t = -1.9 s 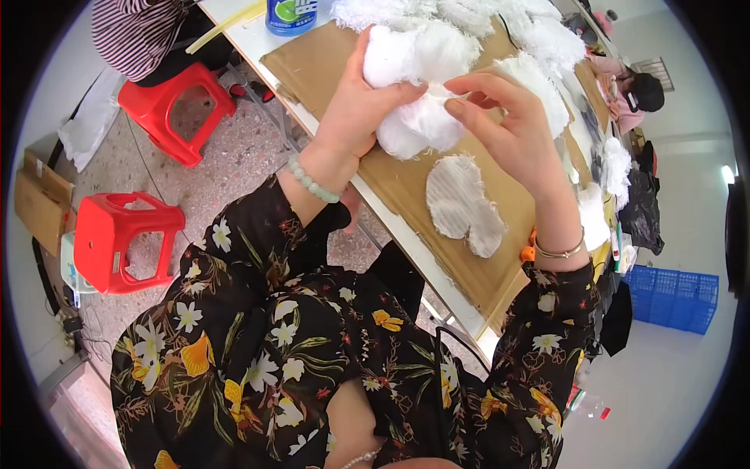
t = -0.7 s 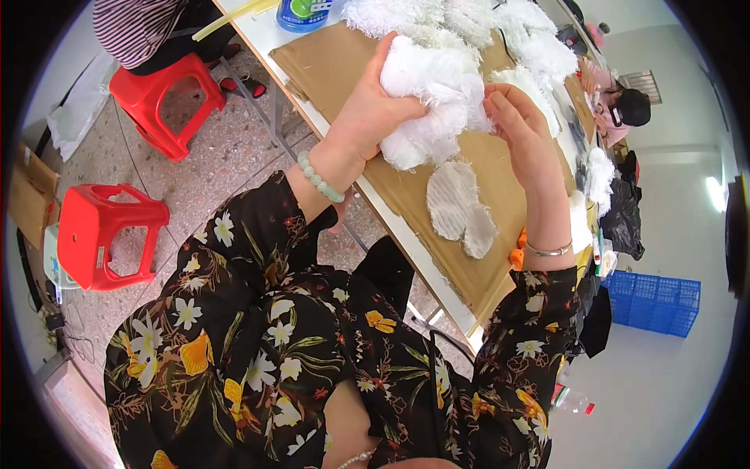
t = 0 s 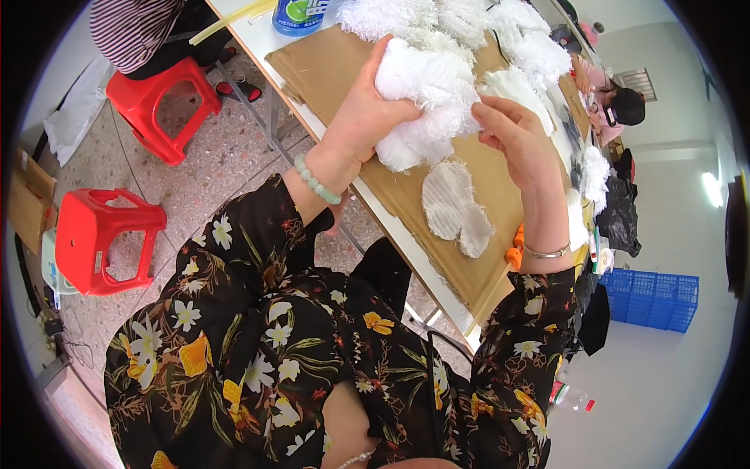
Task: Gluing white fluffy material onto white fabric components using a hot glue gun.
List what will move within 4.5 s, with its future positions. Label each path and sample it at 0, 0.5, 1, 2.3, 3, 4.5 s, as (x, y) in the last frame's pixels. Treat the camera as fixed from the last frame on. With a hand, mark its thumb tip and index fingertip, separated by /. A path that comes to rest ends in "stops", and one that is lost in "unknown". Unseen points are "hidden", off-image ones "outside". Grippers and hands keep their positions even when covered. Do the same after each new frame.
stack of white fluffy fabric pieces: (424, 101) (421, 99) (422, 98) (416, 108) (408, 102) (421, 96)
white fluffy fabric piece: (450, 103) (455, 106) (489, 101) (540, 56) (504, 104) (530, 110)
white fluffy fabric piece: hidden hidden hidden hidden (417, 104) (431, 120)
left hand: (421, 107)/(390, 43) (422, 106)/(390, 42) (422, 103)/(387, 42) (415, 114)/(394, 55) (403, 103)/(382, 46) (431, 90)/(420, 47)
right hand: (476, 112)/(472, 98) (469, 117)/(484, 122) (506, 110)/(503, 94) (577, 68)/(576, 59) (538, 115)/(536, 98) (448, 94)/(449, 91)

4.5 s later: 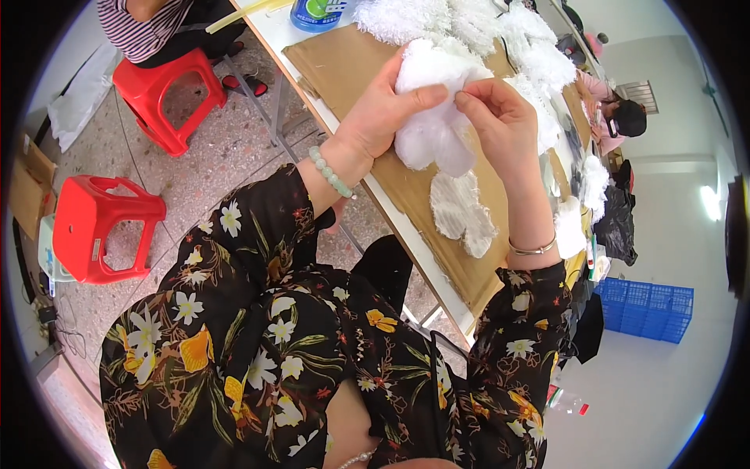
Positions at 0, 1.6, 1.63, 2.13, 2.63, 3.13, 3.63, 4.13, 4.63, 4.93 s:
stack of white fluffy fabric pieces: (436, 98) (423, 101) (418, 100) (423, 104) (428, 98) (431, 95) (430, 97) (416, 92) (410, 95) (419, 99)
white fluffy fabric piece: (445, 122) (597, 157) (592, 148) (512, 116) (523, 116) (523, 116) (523, 116) (523, 116) (523, 116) hidden
white fluffy fabric piece: hidden hidden hidden (458, 105) (446, 102) (442, 105) (428, 127) (557, 163) (583, 160) (525, 119)
left hand: (447, 93)/(438, 52) (405, 70)/(398, 55) (403, 70)/(396, 55) (412, 73)/(406, 58) (420, 66)/(417, 51) (417, 62)/(417, 51) (439, 81)/(422, 48) (405, 65)/(396, 50) (402, 65)/(393, 49) (412, 65)/(403, 51)
right hand: (461, 98)/(462, 95) (611, 161)/(611, 153) (608, 155)/(609, 147) (518, 114)/(517, 113) (473, 108)/(469, 95) (473, 89)/(481, 79) (434, 135)/(441, 136) (601, 163)/(600, 160) (597, 135)/(600, 135) (531, 89)/(529, 82)

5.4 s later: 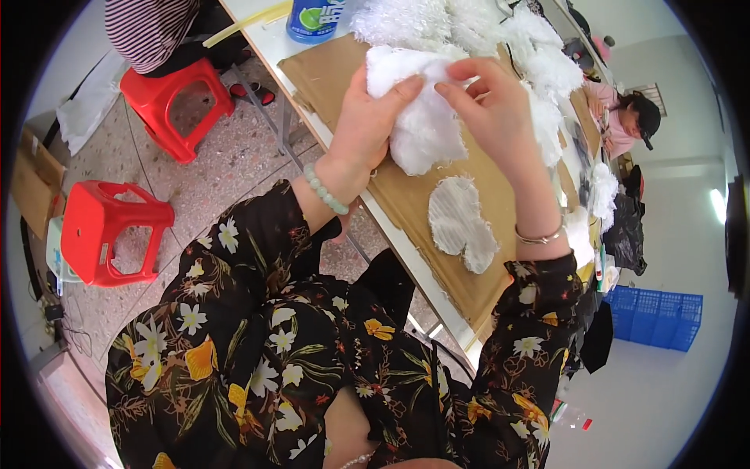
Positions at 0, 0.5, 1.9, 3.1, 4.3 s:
stack of white fluffy fabric pieces: (420, 106) (414, 106) (424, 102) (399, 96) (412, 103)
white fluffy fabric piece: (428, 113) (419, 125) (439, 120) (546, 111) (528, 122)
left hand: (418, 78)/(406, 57) (417, 79)/(406, 59) (431, 93)/(398, 43) (386, 69)/(375, 56) (397, 68)/(391, 56)
right hand: (453, 84)/(454, 73) (434, 113)/(447, 116) (458, 109)/(453, 110) (593, 136)/(586, 105) (568, 101)/(565, 91)

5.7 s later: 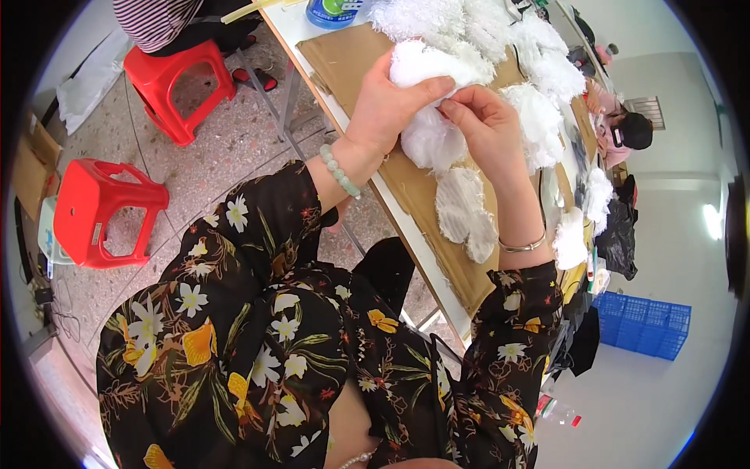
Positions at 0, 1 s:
white fluffy fabric piece: (436, 122) (587, 170)
left hand: (445, 79)/(433, 54) (416, 68)/(400, 47)
right hand: (447, 105)/(444, 103) (621, 185)/(621, 168)

